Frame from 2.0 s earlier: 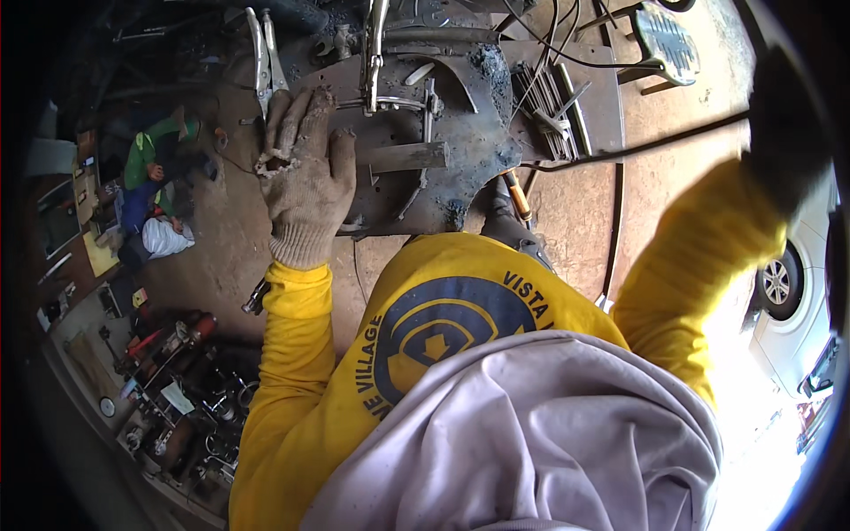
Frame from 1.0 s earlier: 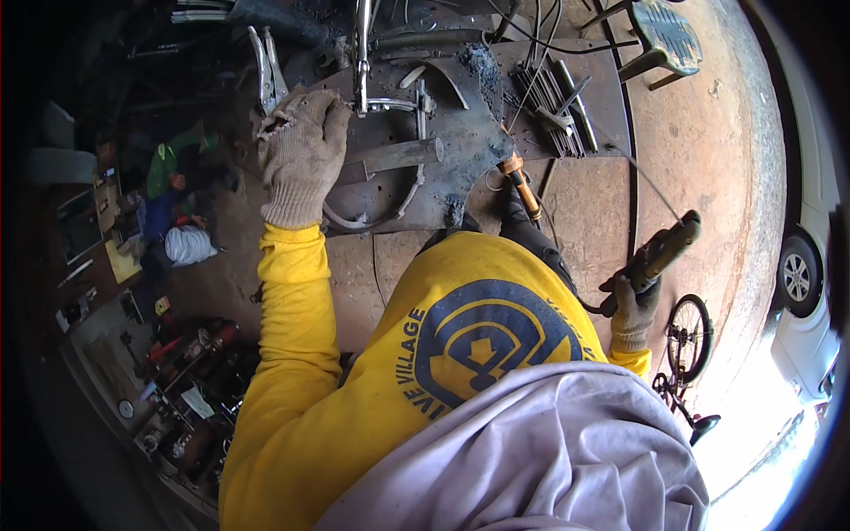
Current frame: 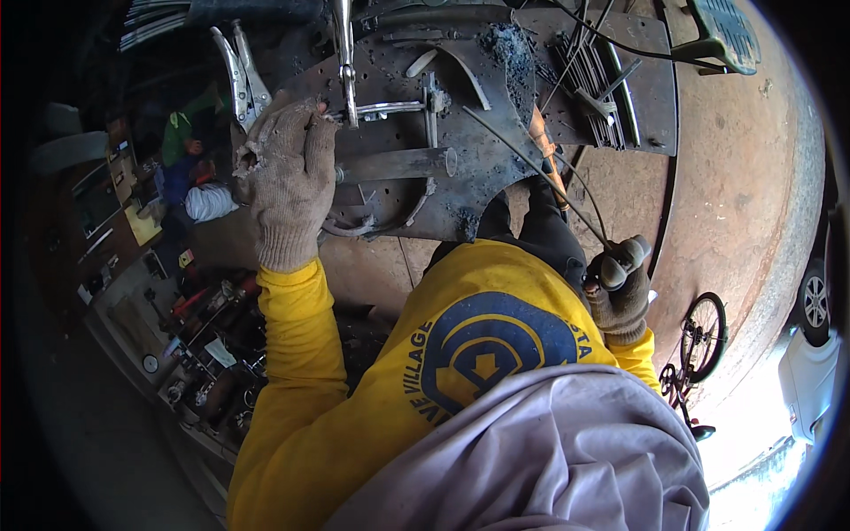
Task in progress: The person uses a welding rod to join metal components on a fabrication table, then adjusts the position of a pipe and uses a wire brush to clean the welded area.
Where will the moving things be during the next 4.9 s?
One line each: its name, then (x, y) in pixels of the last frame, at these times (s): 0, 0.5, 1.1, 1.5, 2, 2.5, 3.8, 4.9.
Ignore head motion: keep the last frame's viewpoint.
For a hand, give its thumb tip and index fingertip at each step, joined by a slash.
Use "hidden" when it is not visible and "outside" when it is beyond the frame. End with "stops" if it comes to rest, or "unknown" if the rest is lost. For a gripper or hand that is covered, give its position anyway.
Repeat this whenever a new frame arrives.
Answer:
welding electrode holder with rod: (620, 264) (601, 261) (584, 268) (579, 265) (572, 263) (552, 270) (576, 272) (569, 262)
left hand: (321, 121)/(315, 105) (329, 116)/(320, 105) (344, 103)/(329, 91) (343, 100)/(329, 89) (344, 99)/(331, 87) (344, 98)/(332, 89) (336, 100)/(322, 88) (339, 101)/(326, 85)
right hand: (580, 281)/(599, 253) (570, 272)/(588, 252) (556, 279)/(568, 255) (551, 277)/(556, 254) (551, 273)/(558, 256) (542, 286)/(551, 277) (547, 282)/(556, 265) (543, 285)/(545, 259)

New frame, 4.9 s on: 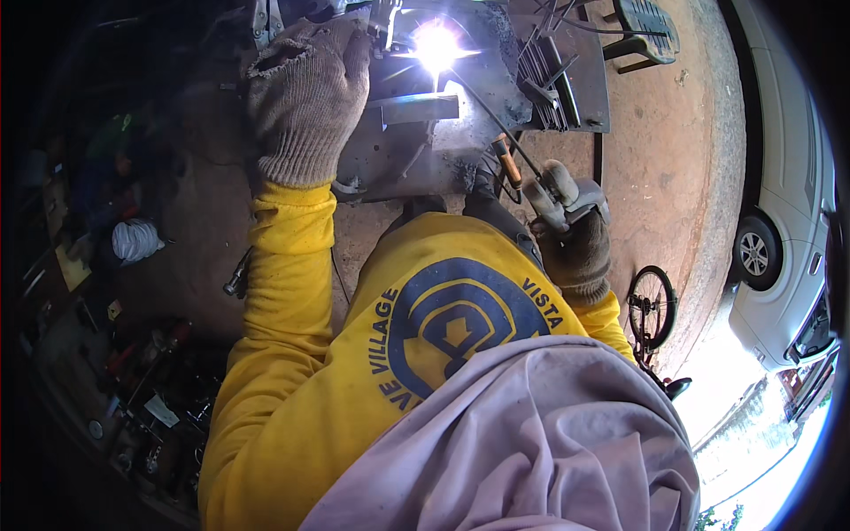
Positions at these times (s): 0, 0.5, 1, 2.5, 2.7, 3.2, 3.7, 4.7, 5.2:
welding electrode holder with rod: (562, 198) (577, 199) (564, 199) (659, 191) (726, 178) hidden hidden hidden hidden
left hand: (363, 38)/(346, 27) (358, 35)/(352, 25) (361, 38)/(347, 33) (365, 38)/(350, 24) (367, 34)/(352, 22) (281, 42)/(303, 33) (271, 52)/(286, 45) (426, 213)/(428, 189) (434, 223)/(431, 194)
right hand: (538, 229)/(541, 197) (545, 231)/(542, 186) (542, 235)/(537, 192) (602, 207)/(636, 175) (676, 173)/(695, 158) unknown

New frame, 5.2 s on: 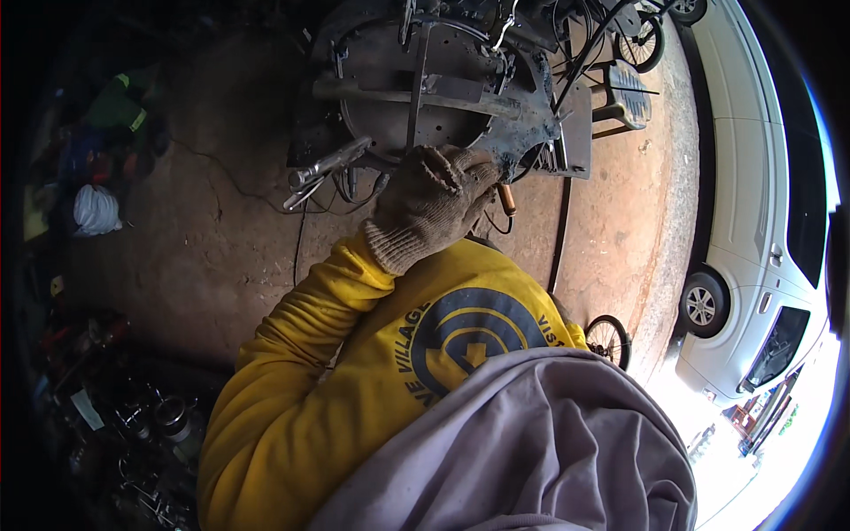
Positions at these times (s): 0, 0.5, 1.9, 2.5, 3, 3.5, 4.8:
left hand: (481, 199)/(487, 171) (500, 258)/(502, 236) (442, 291)/(436, 285) (351, 276)/(350, 275) (345, 265)/(339, 262) (369, 273)/(360, 269) (385, 281)/(376, 280)
right hand: (533, 293)/(537, 293) (526, 273)/(522, 274) (509, 293)/(516, 294) (511, 246)/(512, 248) (511, 242)/(510, 249) (530, 189)/(529, 196) (547, 173)/(546, 176)

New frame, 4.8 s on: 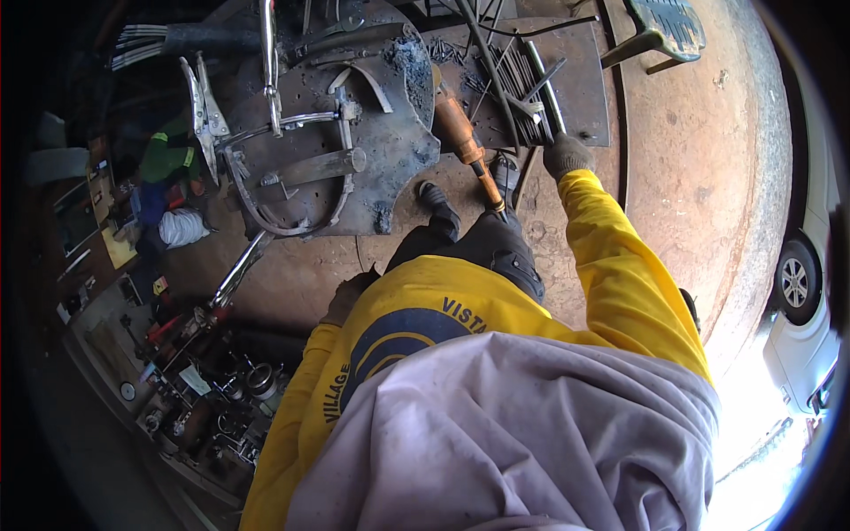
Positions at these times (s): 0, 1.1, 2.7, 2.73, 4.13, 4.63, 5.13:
short silver metal pipe: (546, 89) (546, 89) (541, 75) (542, 78) (609, 76) hidden hidden
short thin steel rod: (542, 113) (554, 142) (448, 112) (445, 109) (416, 78) stops
left hand: (378, 288)/(375, 284) (383, 291)/(381, 283) (472, 141)/(485, 129) (468, 134)/(484, 122) (444, 91)/(462, 67) (448, 87)/(455, 70) (453, 86)/(459, 70)
right hand: (553, 145)/(558, 145) (556, 176)/(560, 174) (551, 103)/(560, 98) (551, 106)/(561, 102) (550, 92)/(549, 64) unknown

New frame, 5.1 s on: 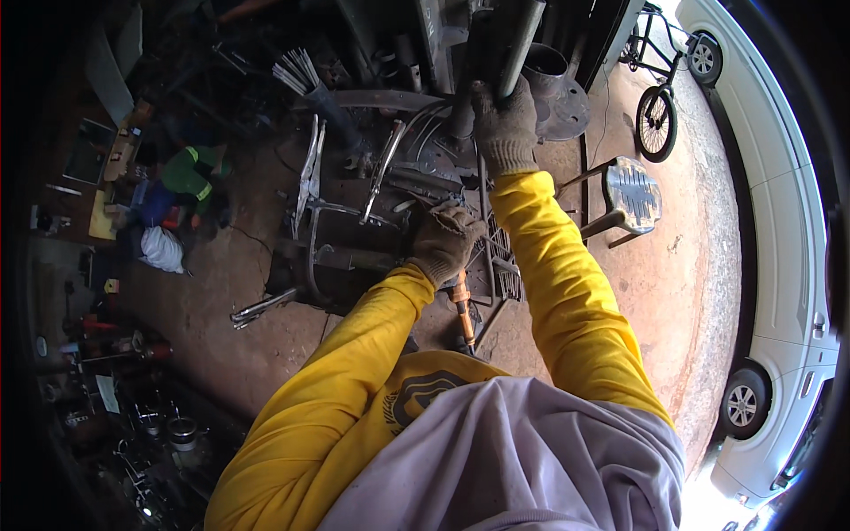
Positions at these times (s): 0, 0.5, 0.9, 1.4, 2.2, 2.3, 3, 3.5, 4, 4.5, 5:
short silver metal pipe: (515, 61) (533, 73) (526, 241) (508, 226) (535, 206) (530, 205) (539, 207) stops
short thin steel rod: (450, 219) (451, 217) (455, 217) (459, 212) (470, 211) (469, 210) (471, 215) (480, 214) stops
left hand: (473, 237)/(479, 226) (477, 234)/(484, 224) (474, 239)/(482, 226) (474, 233)/(481, 219) (471, 225)/(479, 207) (468, 225)/(476, 207) (472, 220)/(477, 207) (480, 217)/(478, 207) (486, 213)/(479, 197) (481, 213)/(479, 203) (479, 218)/(477, 206)
right hand: (474, 82)/(494, 72) (497, 92)/(519, 75) (514, 261)/(520, 249) (506, 244)/(514, 239) (510, 232)/(516, 231) (508, 234)/(514, 233) (513, 236)/(516, 234) (517, 232)/(521, 229) stops

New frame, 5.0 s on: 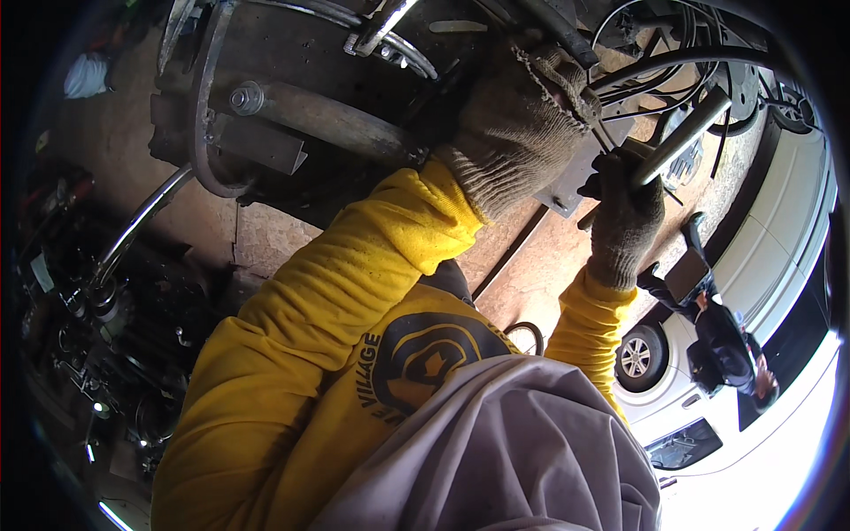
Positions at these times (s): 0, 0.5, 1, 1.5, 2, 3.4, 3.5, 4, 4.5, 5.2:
short silver metal pipe: (663, 155) (660, 148) (668, 163) (614, 209) (588, 151) (508, 208) (498, 206) (465, 189) (490, 216) (448, 202)
short thin steel rod: (584, 114) (583, 110) (580, 116) (575, 114) (550, 77) (524, 88) (516, 86) (515, 88) (524, 101) (507, 98)
left hand: (571, 111)/(580, 93) (565, 112)/(580, 86) (574, 123)/(587, 97) (557, 110)/(568, 93) (526, 103)/(530, 82) (499, 63)/(521, 73) (497, 61)/(518, 71) (493, 70)/(515, 76) stops
right hand: (610, 156)/(610, 151) (606, 153)/(607, 149) (631, 183)/(630, 166) (612, 238)/(625, 215) (596, 185)/(588, 176) (500, 230)/(485, 208) (491, 228)/(477, 203) (452, 218)/(452, 189) (489, 241)/(467, 236) (439, 226)/(437, 195)

